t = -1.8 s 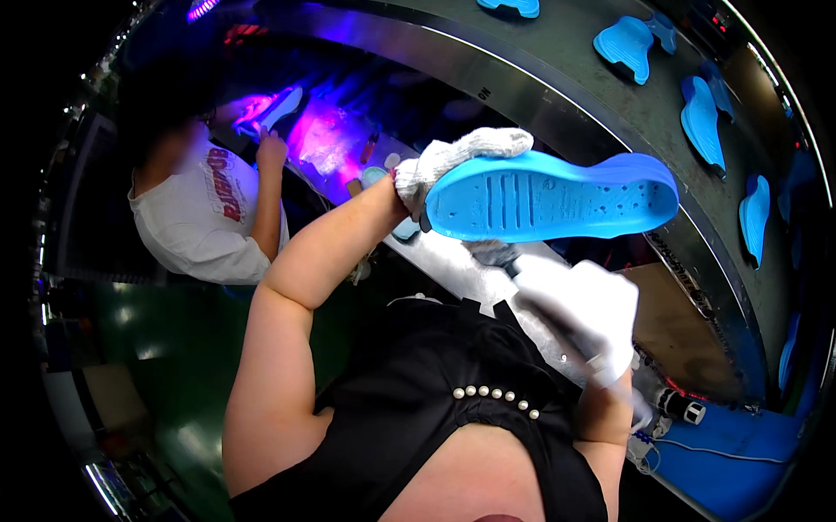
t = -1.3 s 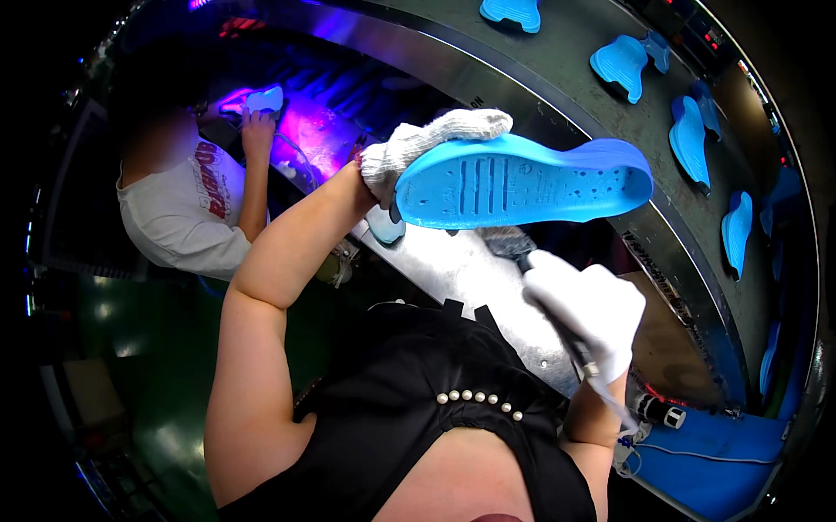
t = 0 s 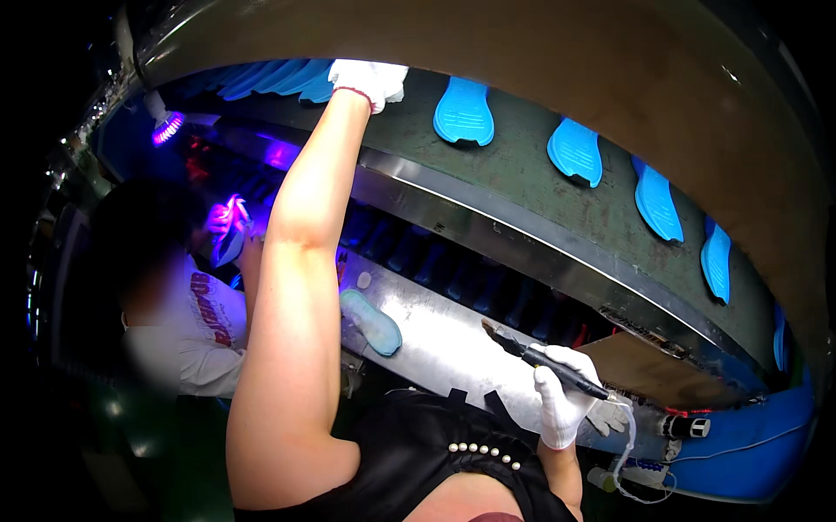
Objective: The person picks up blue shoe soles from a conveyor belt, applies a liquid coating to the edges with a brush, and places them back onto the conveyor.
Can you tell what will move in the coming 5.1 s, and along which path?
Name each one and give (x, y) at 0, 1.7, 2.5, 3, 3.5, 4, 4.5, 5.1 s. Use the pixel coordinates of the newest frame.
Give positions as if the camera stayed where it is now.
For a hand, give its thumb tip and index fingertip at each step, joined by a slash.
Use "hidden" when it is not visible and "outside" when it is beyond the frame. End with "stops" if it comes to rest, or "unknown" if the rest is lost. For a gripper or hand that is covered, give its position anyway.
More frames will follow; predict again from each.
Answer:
blue shoe sole: hidden hidden (435, 218) (498, 281) (506, 280) (507, 291) (494, 278) (509, 293)
black brush with feed tube: (545, 360) (582, 354) (589, 335) (573, 355) (475, 421) (529, 338) (514, 406) (517, 383)
left hand: (442, 68)/(423, 46) (407, 74)/(407, 71) (371, 223)/(467, 237) (425, 297)/(507, 283) (431, 292)/(533, 300) (426, 292)/(511, 282) (418, 266)/(520, 273) (433, 267)/(523, 281)
right hand: (536, 371)/(553, 352) (575, 358)/(581, 346) (599, 326)/(596, 319) (531, 357)/(543, 338) (484, 396)/(482, 386) (511, 345)/(513, 331) (486, 392)/(494, 379) (490, 391)/(500, 376)

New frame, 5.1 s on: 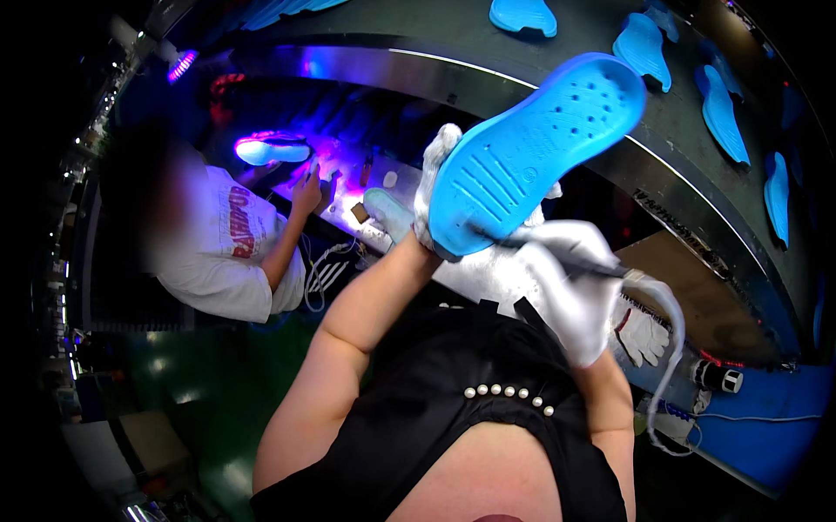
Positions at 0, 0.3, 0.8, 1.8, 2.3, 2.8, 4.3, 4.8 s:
blue shoe sole: (536, 154) (544, 189) (535, 198) (462, 99) outside stops
blue shoe sole: hidden hidden hidden hidden hidden hidden (428, 81) (516, 156)
black brush with feed tube: (549, 253) (516, 281) (525, 293) (546, 258) (596, 228) (603, 224) (612, 180) (597, 197)
left hand: (446, 120)/(551, 143) (488, 125)/(538, 165) (517, 137)/(523, 133) (398, 35)/(477, 85) (536, 40)/(547, 38) outside (366, 99)/(461, 96) (437, 178)/(520, 170)
right hand: (517, 263)/(528, 241) (504, 287)/(495, 273) (532, 279)/(522, 264) (534, 253)/(536, 234) (574, 236)/(589, 215) (589, 229)/(596, 210) (616, 178)/(617, 170) (556, 204)/(567, 190)

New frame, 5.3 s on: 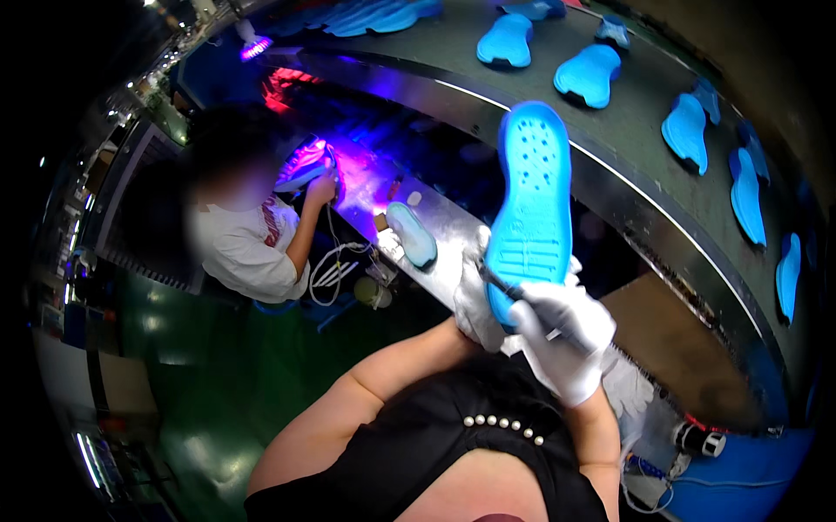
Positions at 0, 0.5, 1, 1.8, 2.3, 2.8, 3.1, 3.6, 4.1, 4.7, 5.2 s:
blue shoe sole: (532, 213) (530, 210) (559, 249) (537, 240) (517, 216) (516, 205) (432, 130) hidden hidden (517, 41) (517, 41)
blue shoe sole: hidden hidden hidden hidden hidden hidden hidden hidden hidden (438, 37) (425, 89)
black brush with feed tube: (538, 311) (539, 311) (540, 310) (548, 315) (568, 322) (525, 319) (568, 300) (541, 268) (530, 255) (586, 252) (604, 249)
left hand: (477, 227)/(560, 246) (473, 216)/(554, 225) (519, 202)/(549, 231) (521, 186)/(528, 197) (485, 148)/(520, 207) (452, 170)/(503, 190) (380, 108)/(461, 126) (432, 25)/(430, 11) (424, 11)/(420, 5) (409, 61)/(406, 48) (386, 80)/(458, 94)
right hand: (535, 295)/(547, 276) (526, 308)/(539, 293) (524, 329)/(519, 307) (530, 323)/(528, 306) (559, 317)/(555, 296) (506, 327)/(513, 307) (551, 312)/(569, 295) (524, 274)/(545, 264) (514, 258)/(533, 250) (581, 254)/(592, 250) (609, 247)/(612, 241)

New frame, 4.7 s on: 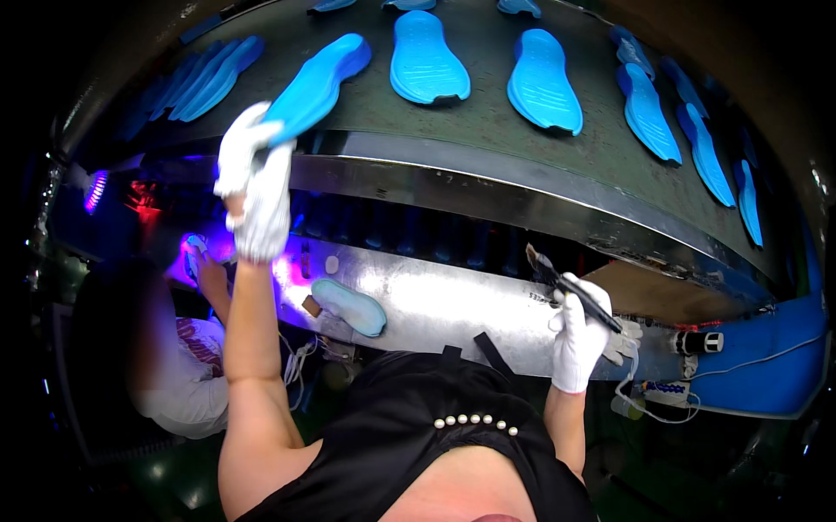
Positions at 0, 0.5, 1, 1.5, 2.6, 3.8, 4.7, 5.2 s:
blue shoe sole: (313, 89) (332, 168) (417, 204) (463, 233) (458, 209) (443, 241) (328, 61) (328, 61)
black brush with feed tube: (572, 288) (589, 278) (499, 343) (504, 312) (483, 304) (466, 359) (504, 326) (577, 310)
left hand: (287, 139)/(277, 122) (270, 184)/(374, 169) (352, 256)/(452, 218) (380, 275)/(477, 251) (364, 199)/(466, 202) (409, 243)/(425, 196) (327, 103)/(363, 91) (463, 139)/(450, 96)
right hand: (571, 295)/(575, 281) (595, 276)/(593, 266) (482, 331)/(487, 318) (490, 298)/(495, 290) (460, 319)/(460, 308) (476, 354)/(450, 350) (488, 337)/(512, 315) (561, 317)/(577, 295)

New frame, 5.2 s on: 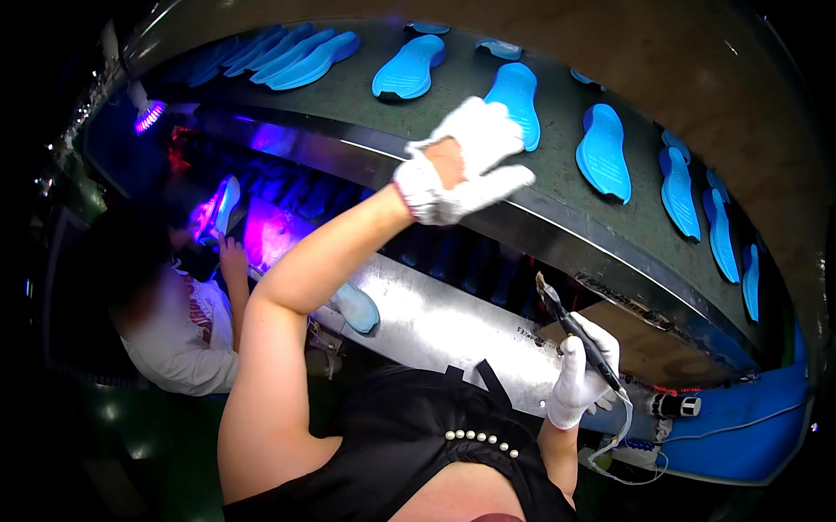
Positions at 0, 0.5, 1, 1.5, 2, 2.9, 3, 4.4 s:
blue shoe sole: (313, 61) (308, 70) (330, 113) (365, 189) (450, 233) (470, 242) (470, 246) (454, 262)
black brush with feed tube: (580, 335) (540, 324) (545, 284) (545, 263) (522, 286) (485, 315) (480, 335) (468, 328)
left hand: (515, 175)/(511, 138) (275, 93)/(274, 88) (298, 153)/(291, 130) (317, 201)/(408, 208) (385, 250)/(469, 245) (412, 219)/(492, 234) (418, 215)/(494, 233) (423, 225)/(449, 237)
right hand: (567, 339)/(582, 323) (537, 331)/(547, 318) (553, 288)/(557, 281) (552, 260)/(551, 255) (483, 288)/(495, 270) (467, 348)/(461, 334) (470, 350)/(458, 335) (467, 339)/(453, 325)

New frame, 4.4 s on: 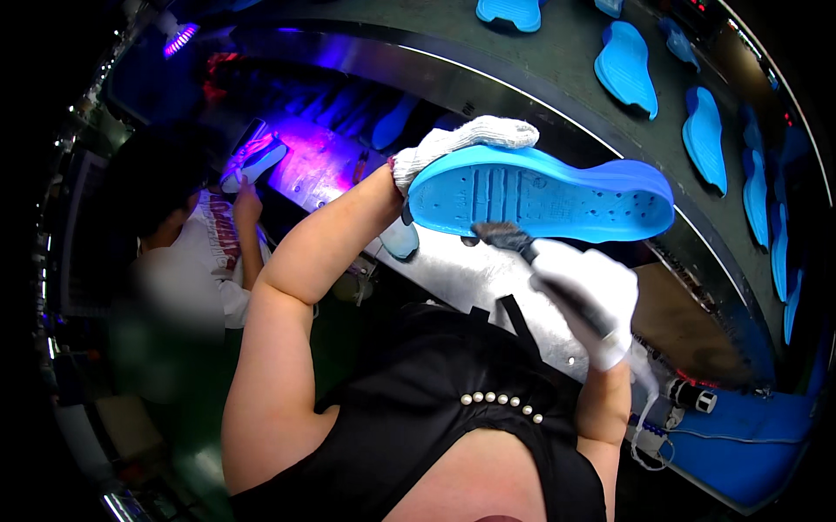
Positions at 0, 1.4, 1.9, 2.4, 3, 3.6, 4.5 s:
blue shoe sole: (539, 197) (446, 116) (493, 56) (534, 10) stops
blue shoe sole: hidden hidden hidden outside (411, 36) (509, 150) (580, 230)
black brush with feed tube: (549, 274) (579, 274) (565, 271) (598, 258) (645, 263) (637, 217) (593, 331)
left hand: (515, 147)/(532, 169) (383, 68)/(485, 89) outside (323, 11)/(323, 10) (285, 72)/(379, 73) (449, 163)/(531, 167) (502, 239)/(596, 250)
right hand: (543, 286)/(535, 267) (550, 289)/(569, 267) (548, 277)/(564, 265) (590, 257)/(598, 252) (654, 264)/(652, 258) (653, 214)/(646, 207) (582, 314)/(593, 304)

